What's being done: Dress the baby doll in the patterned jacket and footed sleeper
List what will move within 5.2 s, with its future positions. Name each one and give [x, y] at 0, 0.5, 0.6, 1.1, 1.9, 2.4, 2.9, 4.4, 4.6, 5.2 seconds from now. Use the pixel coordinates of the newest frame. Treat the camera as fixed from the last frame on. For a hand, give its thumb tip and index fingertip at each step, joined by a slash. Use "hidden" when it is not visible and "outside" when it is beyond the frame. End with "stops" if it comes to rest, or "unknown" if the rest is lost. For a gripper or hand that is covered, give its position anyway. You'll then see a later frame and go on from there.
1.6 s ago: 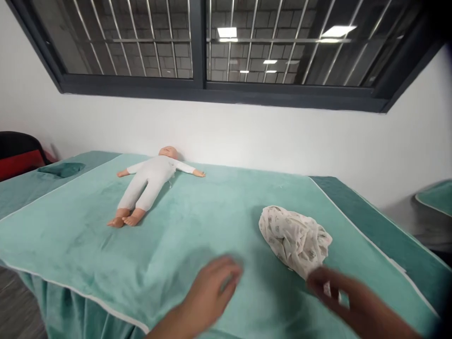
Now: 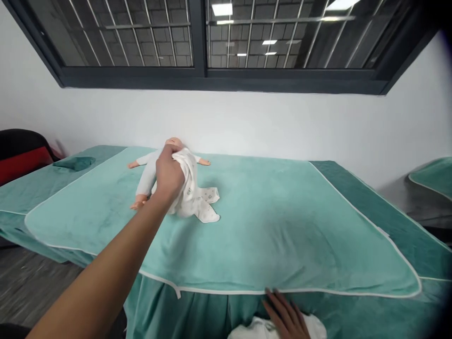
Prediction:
patterned baby jacket: [188, 192] [201, 213] [200, 217] [204, 217] [213, 193] [218, 192] [224, 201] [228, 196] [228, 194] [233, 193]
patterned footed sleeper: [272, 331] [320, 270] [329, 231] [314, 229] [327, 226] stops
left hand: [184, 157]/[183, 154] [190, 188]/[200, 183] [194, 194]/[203, 190] [199, 181]/[215, 168] [187, 173]/[198, 165] [180, 175]/[180, 176] [209, 189]/[213, 182] [220, 180]/[213, 174] [224, 184]/[218, 178] [226, 189]/[221, 182]
right hand: [271, 319]/[265, 294] [332, 254]/[331, 234] [349, 222]/[353, 202] [292, 217]/[289, 203] [243, 173]/[240, 173] [272, 178]/[265, 176] [239, 187]/[234, 179] [235, 181]/[238, 175] [231, 184]/[230, 179] [250, 216]/[244, 210]

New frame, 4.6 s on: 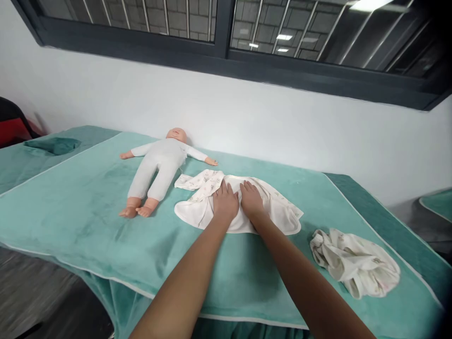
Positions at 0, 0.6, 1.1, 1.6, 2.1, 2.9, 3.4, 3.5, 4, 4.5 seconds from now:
patterned baby jacket: [239, 204] [247, 206] [247, 207] [246, 206] [247, 208] [244, 213] [238, 210] [233, 208] [230, 211] [238, 216]
left hand: [235, 191]/[228, 182] [238, 198]/[232, 188] [239, 197]/[234, 187] [239, 195]/[235, 185] [239, 194]/[236, 185] [235, 193]/[231, 184] [217, 194]/[222, 186] [207, 192]/[210, 183] [184, 182]/[194, 176] [200, 209]/[198, 200]
right hand: [243, 193]/[241, 185] [267, 237]/[259, 228] [298, 213]/[296, 211] [295, 210]/[298, 208] [318, 194]/[317, 190] [248, 192]/[244, 189] [217, 177]/[220, 173] [216, 178]/[218, 174] [220, 175]/[220, 175] [224, 178]/[224, 175]

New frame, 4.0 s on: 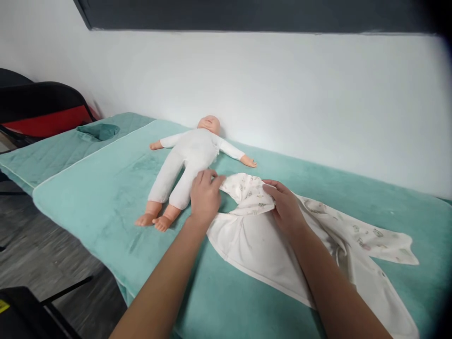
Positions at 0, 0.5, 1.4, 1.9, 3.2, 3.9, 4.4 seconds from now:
baby doll: [196, 148] [196, 148] [196, 148] [196, 148] [191, 154] [308, 227] [298, 234]
patterned baby jacket: [275, 243] [287, 253] [286, 252] [283, 251] [298, 232] stops
left hand: [213, 186]/[225, 179] [231, 228]/[228, 214] [223, 241]/[229, 230] [228, 235]/[229, 220] [168, 161]/[180, 159] [316, 284]/[294, 232] [284, 249]/[279, 230]
right hand: [263, 184]/[262, 181] [268, 188]/[268, 183] [242, 204]/[238, 185] [235, 211]/[228, 194] [199, 128]/[209, 134] [315, 179]/[319, 171] [245, 194]/[244, 184]

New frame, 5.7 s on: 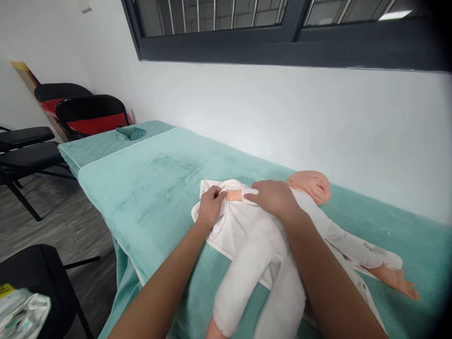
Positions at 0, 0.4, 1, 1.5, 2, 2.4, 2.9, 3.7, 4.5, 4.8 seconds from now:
baby doll: [279, 226] [276, 227] [282, 219] [285, 213] [277, 210] [270, 215] [270, 212] [263, 213] [264, 215] [262, 212]
patterned baby jacket: [232, 226] [232, 226] [227, 219] [226, 219] [231, 217] [307, 284] [259, 197] [247, 217] [249, 199] [244, 210]
left hand: [224, 192]/[223, 197] [232, 196]/[233, 201] [222, 190]/[222, 187] [223, 191]/[223, 186] [241, 183]/[246, 183] [281, 179]/[285, 181] [252, 230]/[272, 220] [215, 241]/[215, 242] [309, 202]/[312, 193] [228, 194]/[235, 179]
right hand: [248, 194]/[255, 199] [251, 186]/[251, 186] [330, 218]/[327, 221] [319, 213]/[324, 207] [312, 212]/[320, 201] [301, 216]/[304, 201] [297, 215]/[300, 202] stops

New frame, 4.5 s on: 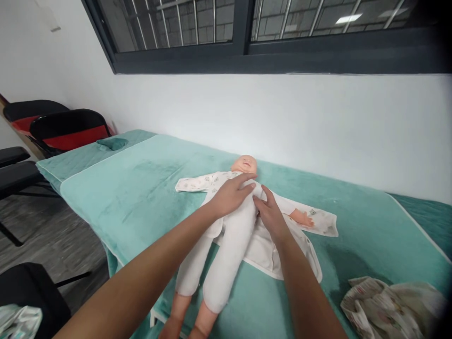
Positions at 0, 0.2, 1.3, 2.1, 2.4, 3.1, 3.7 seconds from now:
patterned baby jacket: [216, 188] [217, 200] stops
left hand: [254, 182]/[259, 176] [201, 188]/[207, 175] [177, 179]/[178, 171] [193, 232]/[197, 226] [191, 228]/[194, 231] [190, 227]/[191, 233] [185, 223]/[189, 218]
right hand: [254, 196]/[261, 186] [254, 195]/[261, 186] [254, 199]/[260, 189] [247, 200]/[246, 190] [230, 214]/[217, 210] [229, 219]/[222, 222] [291, 201]/[294, 208]

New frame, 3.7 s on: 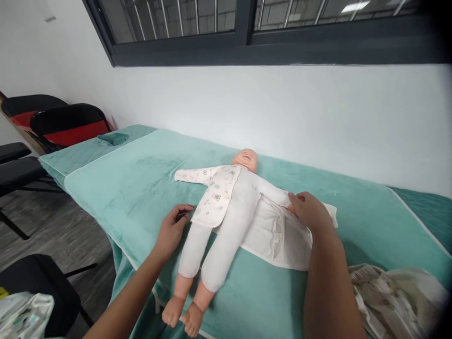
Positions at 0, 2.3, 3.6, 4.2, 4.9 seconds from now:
patterned baby jacket: [218, 193] [272, 219] [256, 190] [242, 202] [232, 202]
left hand: [188, 214]/[192, 210] [273, 188]/[271, 180] [249, 166]/[250, 168] [239, 166]/[246, 163] [185, 178]/[188, 169]

